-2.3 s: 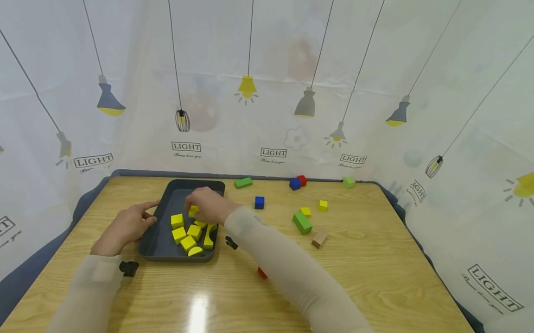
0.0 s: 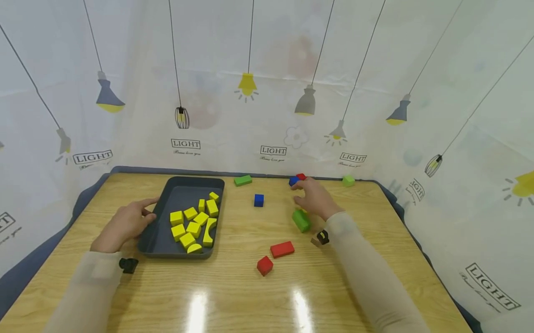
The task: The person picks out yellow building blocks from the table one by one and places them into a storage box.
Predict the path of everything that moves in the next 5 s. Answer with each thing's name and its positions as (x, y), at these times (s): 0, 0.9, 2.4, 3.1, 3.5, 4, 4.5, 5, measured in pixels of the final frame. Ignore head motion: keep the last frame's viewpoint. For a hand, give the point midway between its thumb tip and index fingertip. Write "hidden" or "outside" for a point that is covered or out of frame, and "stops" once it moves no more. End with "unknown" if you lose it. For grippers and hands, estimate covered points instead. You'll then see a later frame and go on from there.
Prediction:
small yellow cube: hidden (319, 200) (284, 194) (230, 206) (195, 219) (159, 242) (157, 247) (157, 247)
right hand: (293, 193) (313, 200) (280, 196) (229, 207) (197, 218) (163, 238) (171, 235) (199, 221)

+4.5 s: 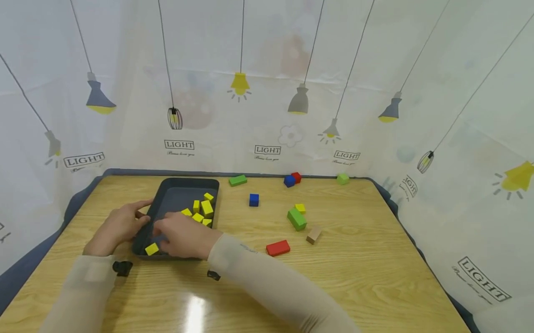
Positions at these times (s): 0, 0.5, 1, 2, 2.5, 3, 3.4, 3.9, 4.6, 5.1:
yellow wedge block: (300, 208) (300, 208) (300, 208) hidden hidden (299, 205) (299, 207) (300, 208) (301, 203) (293, 200)
right hand: (165, 237) (194, 222) (235, 209) (289, 197) (295, 198) (297, 202) (298, 204) (298, 206) (298, 201) (290, 198)

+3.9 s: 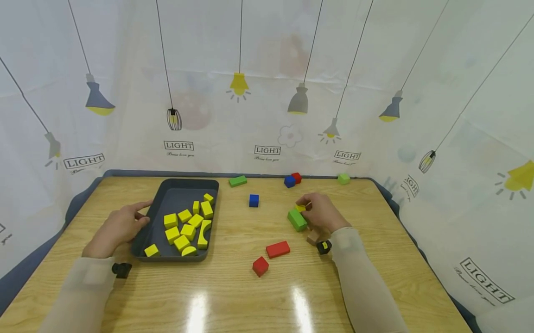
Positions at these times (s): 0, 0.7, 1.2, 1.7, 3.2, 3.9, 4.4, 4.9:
yellow wedge block: (300, 208) (301, 204) (293, 200) (270, 205) (171, 234) (166, 247) stops
right hand: (299, 206) (299, 202) (290, 199) (269, 203) (178, 237) (170, 245) (174, 242) (198, 230)

